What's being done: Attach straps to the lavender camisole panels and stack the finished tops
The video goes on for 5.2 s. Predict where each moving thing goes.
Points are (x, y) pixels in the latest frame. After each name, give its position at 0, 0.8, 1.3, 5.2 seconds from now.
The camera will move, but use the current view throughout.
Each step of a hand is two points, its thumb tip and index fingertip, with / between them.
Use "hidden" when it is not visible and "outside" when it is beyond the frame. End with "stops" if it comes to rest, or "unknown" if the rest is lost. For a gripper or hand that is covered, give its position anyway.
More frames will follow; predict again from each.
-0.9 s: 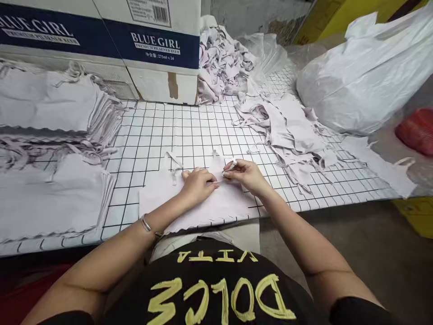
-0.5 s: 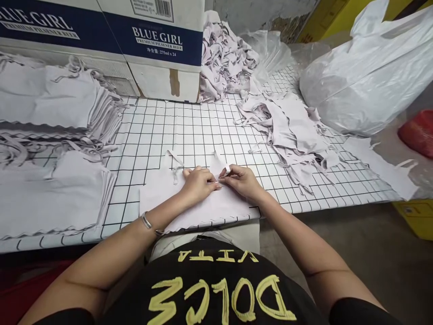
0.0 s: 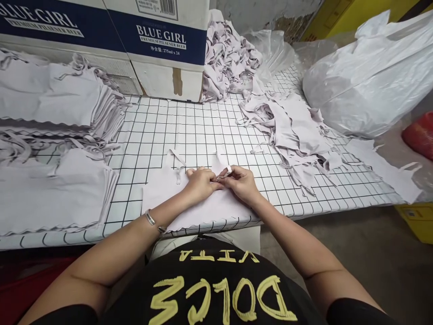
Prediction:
lavender camisole top: (195, 200) (195, 201) (195, 201) outside
left hand: (224, 184)/(215, 188) (224, 187)/(215, 189) (223, 186)/(215, 189) (295, 100)/(301, 97)
right hand: (221, 178)/(223, 177) (225, 181)/(225, 181) (225, 181)/(225, 181) (386, 57)/(374, 73)

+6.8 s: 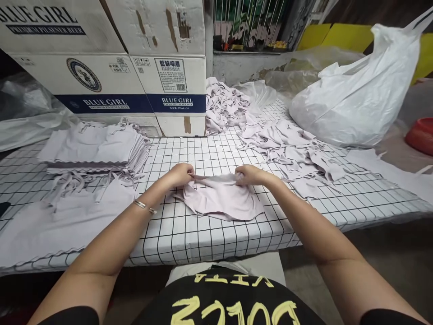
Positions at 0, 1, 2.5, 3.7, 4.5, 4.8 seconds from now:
lavender camisole top: (222, 197) (215, 157) (208, 209) (226, 114) (218, 110) (229, 124)
left hand: (192, 178)/(193, 177) (172, 139)/(176, 142) (168, 204)/(166, 201) (196, 129)/(192, 120) (183, 88)/(182, 92) (185, 133)/(190, 134)
right hand: (239, 183)/(239, 178) (253, 157)/(256, 149) (252, 213)/(253, 204) (260, 5)/outside (271, 86)/(268, 85) (274, 127)/(273, 126)

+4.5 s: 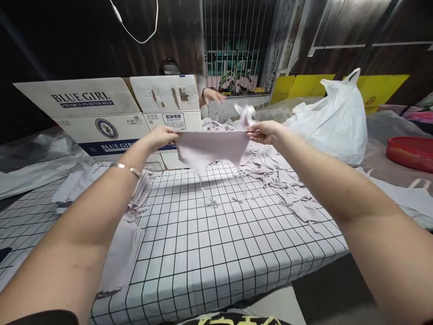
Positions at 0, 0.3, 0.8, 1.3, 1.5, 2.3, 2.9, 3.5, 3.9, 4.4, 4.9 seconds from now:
lavender camisole top: (212, 148) (222, 159) (223, 242) (234, 238) (236, 237) (226, 240) (227, 243) (227, 245) (227, 245) (226, 245) (232, 242)
left hand: (183, 136)/(182, 137) (185, 169)/(190, 169) (189, 229)/(190, 232) (202, 187)/(202, 185) (198, 175)/(200, 172) (205, 189)/(213, 187) (211, 230)/(208, 229) (214, 230)/(212, 233) (214, 230)/(212, 234) (213, 229)/(210, 229) (214, 219)/(220, 211)
right hand: (251, 128)/(249, 128) (260, 158)/(259, 157) (247, 243)/(245, 231) (201, 269)/(195, 240) (201, 270)/(194, 241) (208, 200)/(209, 202) (215, 210)/(217, 208) (216, 226)/(215, 221) (217, 228)/(216, 225) (205, 222)/(208, 218) (254, 205)/(256, 206)

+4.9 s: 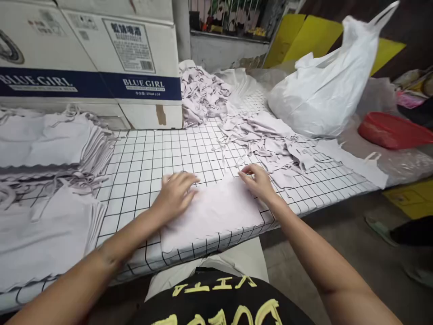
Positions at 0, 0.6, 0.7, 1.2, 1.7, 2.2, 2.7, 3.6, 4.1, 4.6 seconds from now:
lavender camisole top: (213, 212) (214, 214) (214, 213) (214, 213) (217, 210) (219, 221) (214, 211) (211, 214) stops
left hand: (194, 190)/(201, 182) (238, 161)/(227, 156) (240, 163)/(231, 160) (235, 163)/(231, 162) (237, 160)/(236, 171) (243, 161)/(249, 161) (231, 193)/(224, 187) (230, 199)/(227, 196) (231, 197)/(227, 201) (232, 197)/(224, 203)
right hand: (239, 175)/(241, 175) (228, 153)/(232, 150) (229, 150)/(234, 148) (227, 152)/(231, 156) (240, 132)/(239, 131) (245, 190)/(238, 185) (242, 172)/(245, 174) (235, 188)/(239, 189) (234, 192)/(237, 194) (231, 193)/(236, 195)

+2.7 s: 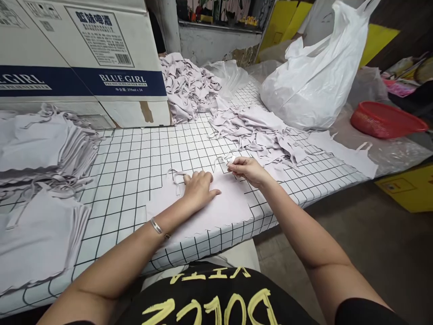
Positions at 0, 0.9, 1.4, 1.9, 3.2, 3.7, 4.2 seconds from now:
lavender camisole top: (202, 208) (197, 211) (197, 210) (196, 210) (163, 256) hidden outside
left hand: (219, 189)/(212, 183) (218, 195)/(215, 192) (219, 193)/(215, 197) (220, 193)/(211, 199) (104, 232)/(110, 219) outside outside
right hand: (228, 168)/(232, 169) (221, 184)/(226, 184) (222, 187)/(224, 189) (219, 189)/(223, 191) (241, 191)/(244, 186) (17, 154)/(20, 147) (32, 262)/(45, 253)

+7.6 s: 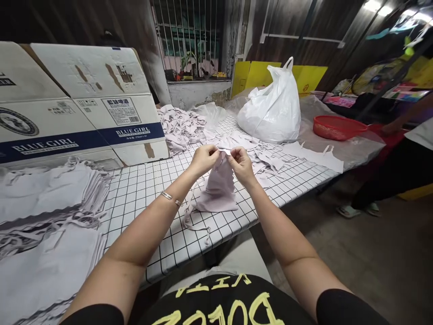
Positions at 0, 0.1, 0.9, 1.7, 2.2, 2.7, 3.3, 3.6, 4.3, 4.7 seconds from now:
lavender camisole top: (219, 188) (218, 188) (151, 154) (164, 171) (177, 138) (181, 131) (211, 136) (212, 143) (179, 105) (197, 184)
left hand: (221, 154)/(220, 158) (218, 150)/(217, 155) (146, 115)/(151, 110) (165, 126)/(166, 125) (143, 135)/(142, 131) (140, 130)/(143, 125) (209, 147)/(208, 149) (203, 142)/(202, 149) unknown
right hand: (228, 155)/(231, 155) (225, 157)/(228, 157) (151, 136)/(148, 128) (166, 147)/(172, 148) (212, 117)/(207, 114) (215, 117)/(217, 113) (206, 103)/(203, 97) (221, 105)/(217, 100) (217, 107)/(218, 108) (233, 184)/(225, 178)

